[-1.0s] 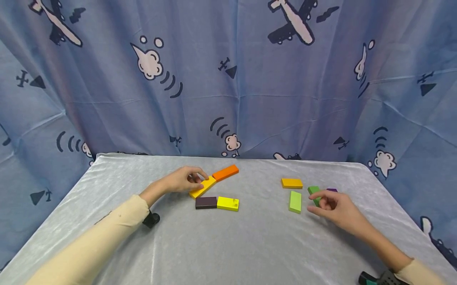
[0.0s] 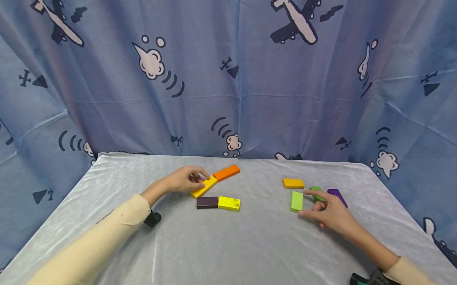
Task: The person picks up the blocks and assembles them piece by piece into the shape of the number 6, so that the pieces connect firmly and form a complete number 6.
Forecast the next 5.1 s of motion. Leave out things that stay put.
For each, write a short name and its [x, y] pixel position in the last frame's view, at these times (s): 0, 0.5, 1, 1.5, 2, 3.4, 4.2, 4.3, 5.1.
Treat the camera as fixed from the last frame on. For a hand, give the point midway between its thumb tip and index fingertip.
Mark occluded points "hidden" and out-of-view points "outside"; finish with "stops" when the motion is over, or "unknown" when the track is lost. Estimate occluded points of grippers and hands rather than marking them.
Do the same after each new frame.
light green block: [297, 201] [297, 201] [296, 202] [295, 202] [293, 201] [275, 205] [260, 213] [258, 214] [244, 221]
right hand: [308, 202] [307, 202] [306, 202] [306, 202] [303, 202] [285, 205] [270, 213] [268, 214] [254, 221]

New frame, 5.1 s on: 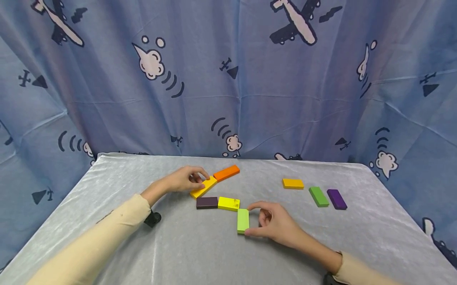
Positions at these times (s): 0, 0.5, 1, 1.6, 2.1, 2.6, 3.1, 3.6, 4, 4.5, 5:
right hand: [253, 221] [249, 223] [249, 223] [250, 223] [250, 222] [255, 218] [280, 209] [305, 203] [313, 194] [311, 186] [308, 181]

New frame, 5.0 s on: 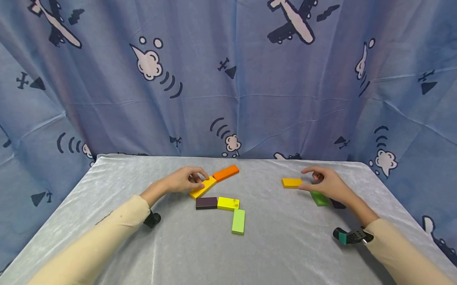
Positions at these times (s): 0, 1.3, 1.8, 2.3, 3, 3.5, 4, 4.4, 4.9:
orange-yellow block: [292, 183] [292, 183] [292, 182] [288, 182] [273, 188] [263, 195] [253, 207] [244, 218] [236, 230]
right hand: [307, 180] [303, 184] [303, 183] [300, 184] [286, 189] [276, 196] [265, 207] [256, 218] [248, 228]

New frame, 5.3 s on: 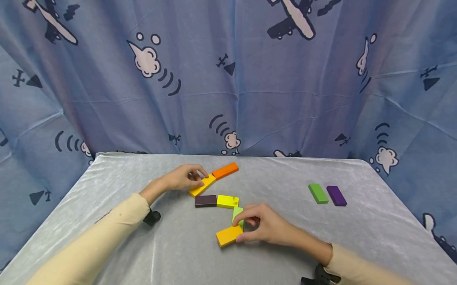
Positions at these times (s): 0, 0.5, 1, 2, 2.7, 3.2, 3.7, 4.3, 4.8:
right hand: [242, 233] [236, 237] [236, 239] [234, 238] [234, 238] [234, 238] [236, 235] [245, 228] [259, 222]

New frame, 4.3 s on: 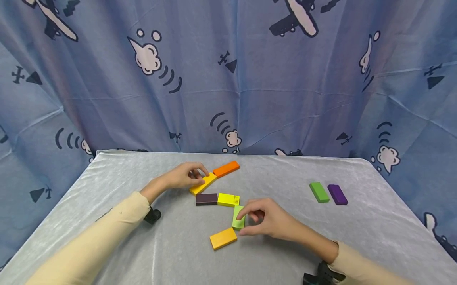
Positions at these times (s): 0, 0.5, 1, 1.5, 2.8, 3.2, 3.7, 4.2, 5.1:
right hand: [246, 226] [260, 221] [285, 207] [302, 196] [334, 185] [342, 185] [347, 187] [348, 192] [347, 194]

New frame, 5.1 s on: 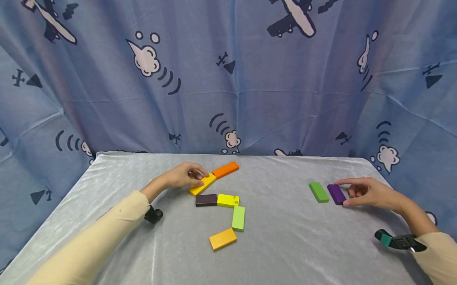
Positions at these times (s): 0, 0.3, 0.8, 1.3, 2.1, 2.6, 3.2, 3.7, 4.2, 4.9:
purple block: [337, 194] [337, 194] [336, 194] [336, 194] [333, 191] [323, 188] [302, 189] [284, 193] [269, 197] [254, 201]
right hand: [347, 193] [347, 193] [347, 193] [346, 194] [343, 192] [333, 189] [312, 188] [293, 193] [278, 197] [263, 201]

